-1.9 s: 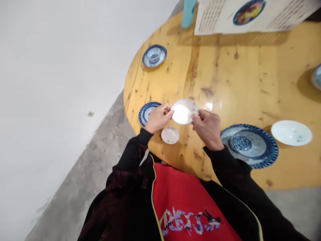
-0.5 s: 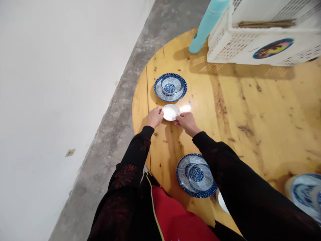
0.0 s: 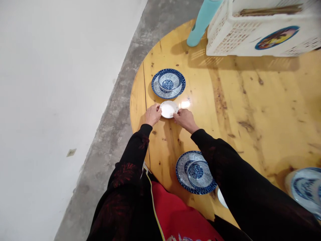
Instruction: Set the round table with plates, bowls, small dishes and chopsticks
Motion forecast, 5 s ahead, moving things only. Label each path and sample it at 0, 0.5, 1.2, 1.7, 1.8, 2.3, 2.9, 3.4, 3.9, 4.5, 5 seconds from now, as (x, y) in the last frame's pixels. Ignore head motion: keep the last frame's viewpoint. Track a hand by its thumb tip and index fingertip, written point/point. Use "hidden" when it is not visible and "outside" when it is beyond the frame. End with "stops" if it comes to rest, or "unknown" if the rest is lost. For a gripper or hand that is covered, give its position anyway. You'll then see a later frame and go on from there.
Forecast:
left hand: (160, 109)/(162, 109) (160, 108)/(161, 109) (155, 108)/(158, 108) (153, 107)/(153, 110) (150, 109)/(150, 111) (147, 136)/(149, 135) (191, 168)/(187, 167) (193, 167)/(190, 172) (190, 167)/(186, 168) (200, 191)/(190, 181) (228, 223)/(213, 206)
right hand: (176, 115)/(175, 117) (173, 114)/(176, 114) (169, 114)/(172, 115) (180, 114)/(181, 117) (196, 116)/(195, 120) (262, 191)/(259, 192) (266, 236)/(257, 231) (259, 240)/(253, 238) outside/(252, 240) outside outside

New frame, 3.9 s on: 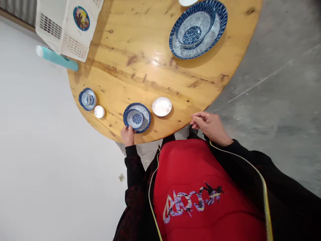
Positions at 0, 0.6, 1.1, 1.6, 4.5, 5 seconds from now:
left hand: (131, 126)/(132, 127) (127, 135)/(130, 134) (140, 135)/(143, 132) (230, 119)/(234, 119) outside outside
right hand: (192, 118)/(191, 119) (185, 119)/(184, 121) (190, 123)/(191, 125) (296, 131)/(273, 128) outside outside

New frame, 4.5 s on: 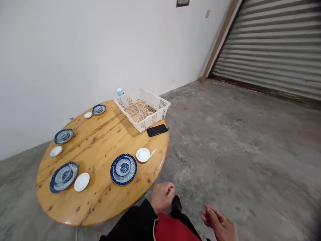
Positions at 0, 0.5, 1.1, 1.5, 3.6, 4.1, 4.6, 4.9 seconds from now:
bundle of wooden chopsticks: (151, 108) (151, 108) (151, 108) (151, 108) hidden hidden (140, 94) (124, 102)
left hand: (174, 190)/(178, 194) (164, 168)/(167, 169) (138, 162)/(140, 160) (138, 151)/(139, 154) (140, 151)/(141, 151) (141, 154)/(143, 153) (141, 150)/(142, 149) (127, 142)/(132, 135)
right hand: (208, 207)/(206, 208) (192, 139)/(191, 142) unknown

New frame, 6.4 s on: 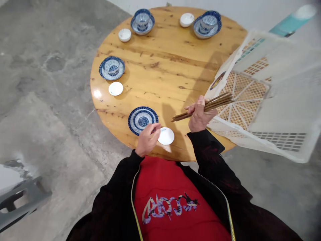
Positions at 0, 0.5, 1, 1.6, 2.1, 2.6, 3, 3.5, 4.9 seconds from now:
bundle of wooden chopsticks: (202, 109) (169, 123) (152, 130) (150, 131) (157, 134) (144, 128) (142, 130) (143, 128) (153, 143)
pair of wooden chopsticks: hidden hidden hidden hidden hidden (179, 132) (191, 128) (187, 128) (168, 131)
left hand: (160, 129)/(162, 126) (168, 137)/(162, 141) (155, 136)/(155, 140) (152, 138)/(153, 138) (160, 142)/(159, 140) (151, 134)/(147, 138) (151, 135)/(150, 136) (151, 135)/(148, 136) (157, 151)/(157, 152)
right hand: (201, 95)/(197, 107) (168, 110)/(167, 119) (153, 123)/(157, 129) (153, 125)/(157, 134) (166, 129)/(166, 131) (185, 126)/(187, 130) (198, 123)/(201, 126) (189, 122)/(191, 127) (167, 122)/(174, 124)

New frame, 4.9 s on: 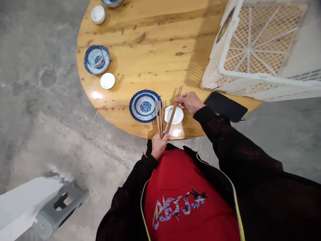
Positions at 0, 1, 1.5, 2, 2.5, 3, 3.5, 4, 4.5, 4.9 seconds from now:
bundle of wooden chopsticks: (161, 127) (163, 128) (161, 128) (148, 132) (158, 142) (115, 148) (94, 150) (76, 116) (83, 96) (84, 91)
pair of wooden chopsticks: hidden hidden hidden hidden hidden (121, 141) (99, 144) (100, 102) (111, 88) (110, 85)
left hand: (167, 135)/(168, 135) (167, 132)/(170, 135) (166, 132)/(167, 133) (159, 137)/(160, 141) (165, 145)/(166, 147) (119, 154)/(125, 152) (95, 157)/(104, 155) (79, 119)/(86, 121) (87, 97)/(91, 99) (90, 92)/(92, 96)
right hand: (171, 101)/(179, 101) (170, 99)/(177, 101) (174, 97)/(180, 100) (180, 114)/(181, 118) (160, 132)/(164, 135) (112, 144)/(121, 140) (91, 140)/(103, 138) (99, 92)/(106, 96) (114, 78)/(117, 83) (113, 74)/(117, 81)

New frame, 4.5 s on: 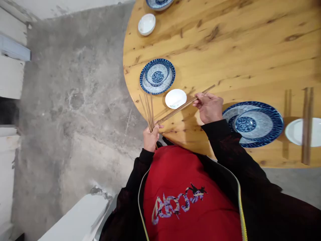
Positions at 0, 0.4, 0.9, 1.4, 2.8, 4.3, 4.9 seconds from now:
bundle of wooden chopsticks: (150, 122) (150, 115) (148, 111) (149, 109) (150, 111) (144, 114) (144, 116)
pair of wooden chopsticks: (186, 105) (184, 103) (177, 98) (179, 97) (180, 96) stops
left hand: (160, 123)/(159, 123) (160, 116)/(157, 119) (157, 111)/(155, 114) (159, 110)/(157, 113) (159, 111)/(158, 113) (149, 115)/(153, 119) (145, 120)/(153, 125)
right hand: (195, 92)/(198, 97) (194, 87)/(196, 95) (182, 83)/(189, 88) (183, 81)/(188, 86) (186, 80)/(190, 85) (190, 89)/(190, 94) (144, 103)/(151, 112)

